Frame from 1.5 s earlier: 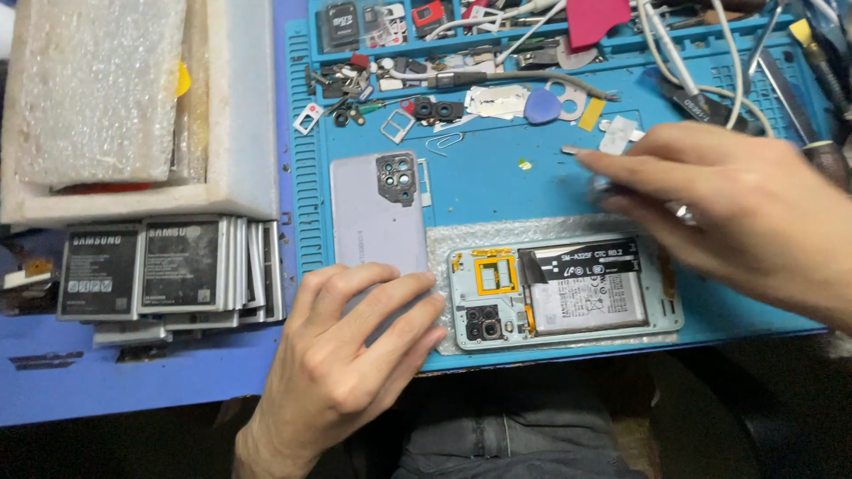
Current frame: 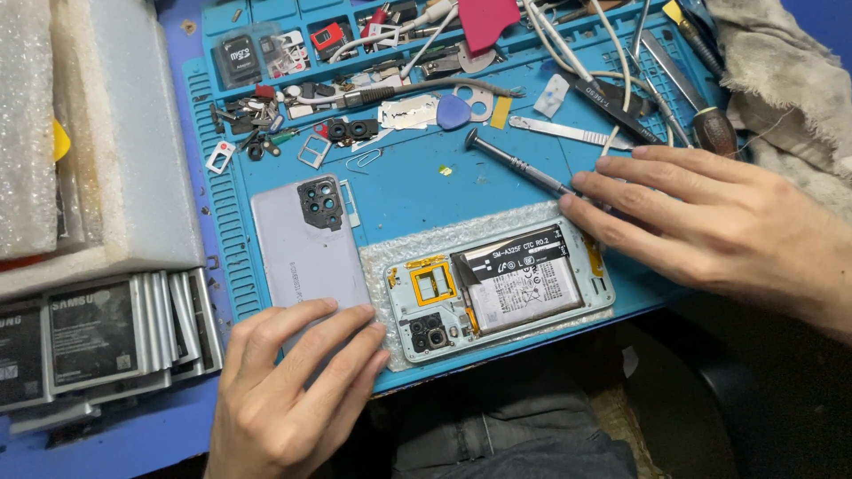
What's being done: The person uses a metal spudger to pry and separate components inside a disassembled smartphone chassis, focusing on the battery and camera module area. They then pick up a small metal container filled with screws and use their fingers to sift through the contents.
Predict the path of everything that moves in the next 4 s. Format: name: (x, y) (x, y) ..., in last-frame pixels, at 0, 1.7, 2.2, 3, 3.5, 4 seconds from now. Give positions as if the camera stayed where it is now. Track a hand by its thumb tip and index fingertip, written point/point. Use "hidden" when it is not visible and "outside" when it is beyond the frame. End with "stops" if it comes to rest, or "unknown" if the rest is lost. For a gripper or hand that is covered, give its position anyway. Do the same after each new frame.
blue-grey precision screwdriver: (535, 174) (572, 148) stops
round metal tin: hidden hidden hidden (358, 167) (410, 215) (395, 237)
round metal tin lid: hidden hidden hidden (328, 195) (415, 265) (375, 319)
left hand: (384, 347)/(378, 331) (363, 360)/(360, 342) (353, 366)/(349, 347) (293, 175)/(395, 92) (351, 202)/(425, 171) (358, 184)/(459, 283)

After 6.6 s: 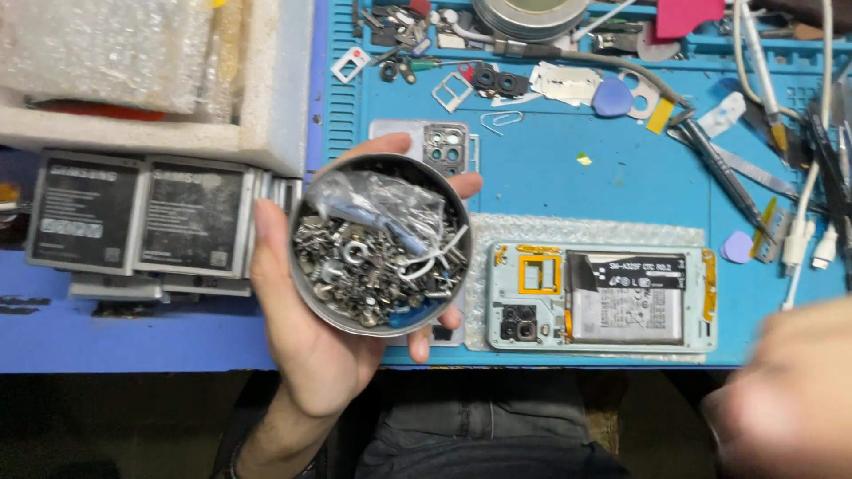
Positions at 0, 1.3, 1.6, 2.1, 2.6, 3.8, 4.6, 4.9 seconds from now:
round metal tin: (379, 245) (390, 220) (410, 220) (424, 223) (416, 224) (402, 222) (412, 217) (405, 218)
small clear plastic bag with a blue part: (382, 209) (384, 192) (405, 194) (422, 197) (413, 199) (402, 198) stops
bunch of assorted screws and bolts: (357, 270) (384, 248) (447, 237) (452, 243) (443, 242) (464, 246) (446, 237) (456, 241)
left hand: (267, 207)/(409, 152) (293, 231)/(395, 130) (382, 235)/(394, 135) (397, 248)/(396, 143) (397, 237)/(398, 143) (357, 234)/(390, 141) (399, 244)/(390, 135) (376, 240)/(385, 135)
right hand: (666, 472)/(682, 464) (535, 281)/(506, 210) (518, 295)/(479, 248) (542, 285)/(504, 221) (525, 291)/(486, 249) (547, 277)/(530, 225) (563, 323)/(492, 243) (576, 325)/(516, 256)

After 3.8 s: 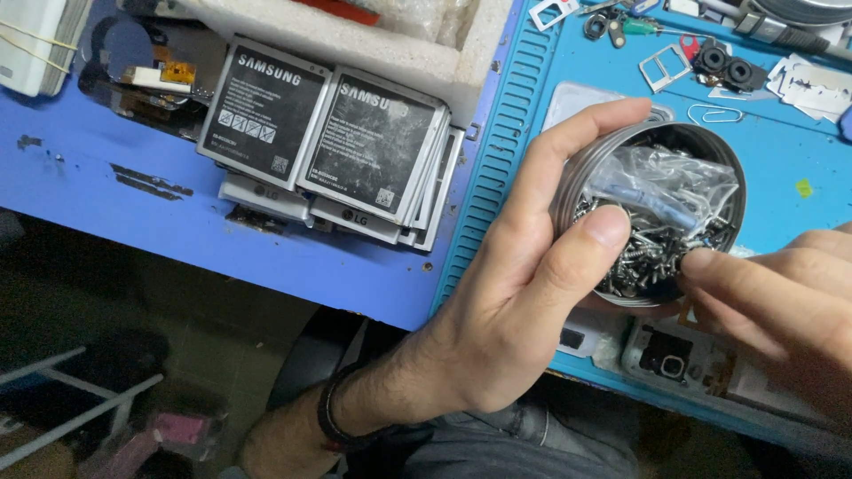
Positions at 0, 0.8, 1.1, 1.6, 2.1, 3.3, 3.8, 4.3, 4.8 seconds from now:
round metal tin: (648, 213) (645, 209) (644, 209) (649, 213) (673, 233) (670, 231) (669, 234) (671, 239) (668, 233)
bunch of assorted screws and bolts: (644, 253) (632, 238) (639, 245) (620, 239) (632, 252) (655, 231) (644, 236) (637, 244) (644, 234)
left hand: (614, 216)/(641, 109) (637, 239)/(632, 102) (623, 228)/(631, 100) (660, 248)/(643, 108) (687, 279)/(678, 123) (680, 277)/(672, 126) (685, 281)/(678, 125) (683, 288)/(679, 126) (688, 288)/(671, 125)
right hand: (694, 309)/(705, 247) (714, 367)/(666, 256) (723, 374)/(685, 279) (712, 351)/(689, 265) (729, 233)/(733, 171) unknown

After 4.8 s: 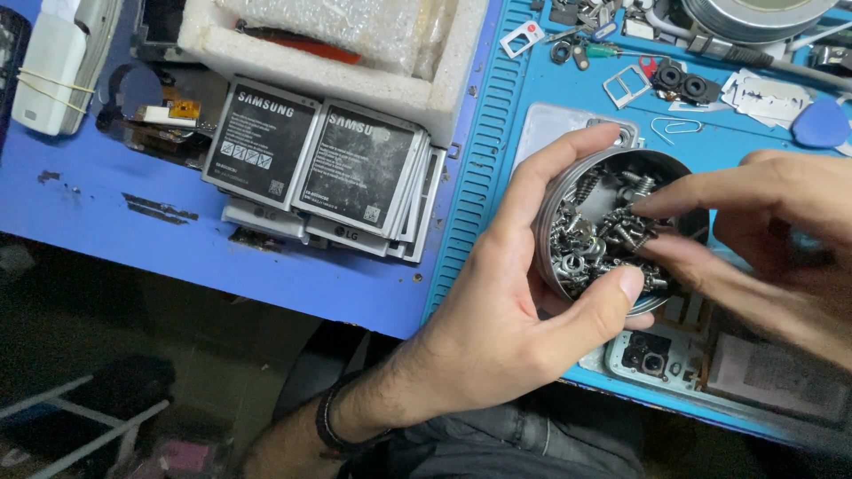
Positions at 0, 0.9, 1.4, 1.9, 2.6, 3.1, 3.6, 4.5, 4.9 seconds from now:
left hand: (638, 282)/(621, 138) (631, 280)/(616, 136) (632, 291)/(625, 140) (568, 237)/(608, 131) (589, 253)/(604, 131) (589, 266)/(606, 129) (592, 261)/(600, 130) (577, 232)/(596, 128) (566, 240)/(606, 130)
right hand: (644, 255)/(644, 201) (676, 227)/(644, 189) (629, 250)/(621, 200) (658, 330)/(603, 270) (699, 279)/(655, 264) (642, 297)/(630, 265) (709, 352)/(629, 264) (674, 328)/(590, 269) (672, 328)/(595, 267)

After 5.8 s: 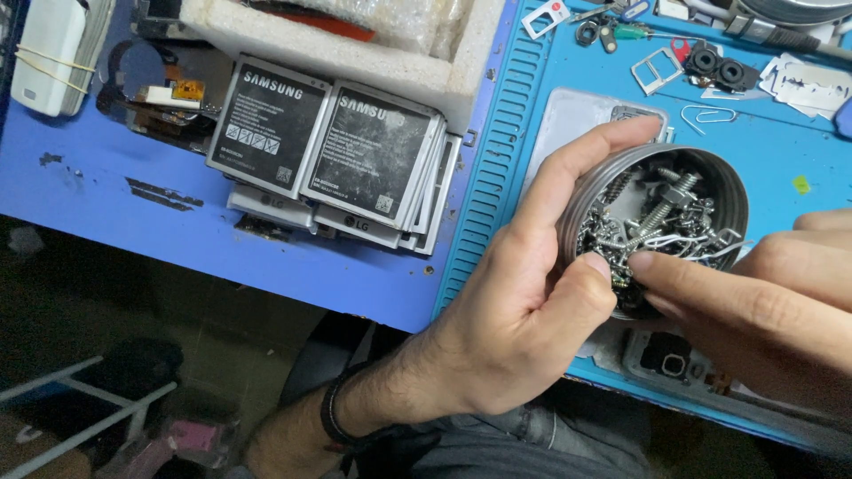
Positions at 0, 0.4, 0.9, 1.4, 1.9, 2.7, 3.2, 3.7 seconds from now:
left hand: (595, 264)/(643, 129) (597, 264)/(643, 129) (599, 280)/(651, 135) (603, 285)/(654, 132) (605, 271)/(651, 130) (609, 269)/(650, 130) (604, 275)/(652, 143) (608, 267)/(644, 127)
right hand: (654, 305)/(634, 262) (660, 311)/(617, 264) (653, 308)/(613, 260) (679, 291)/(631, 246) (673, 283)/(645, 243) (669, 284)/(636, 243) (641, 287)/(624, 257) (682, 251)/(674, 252)

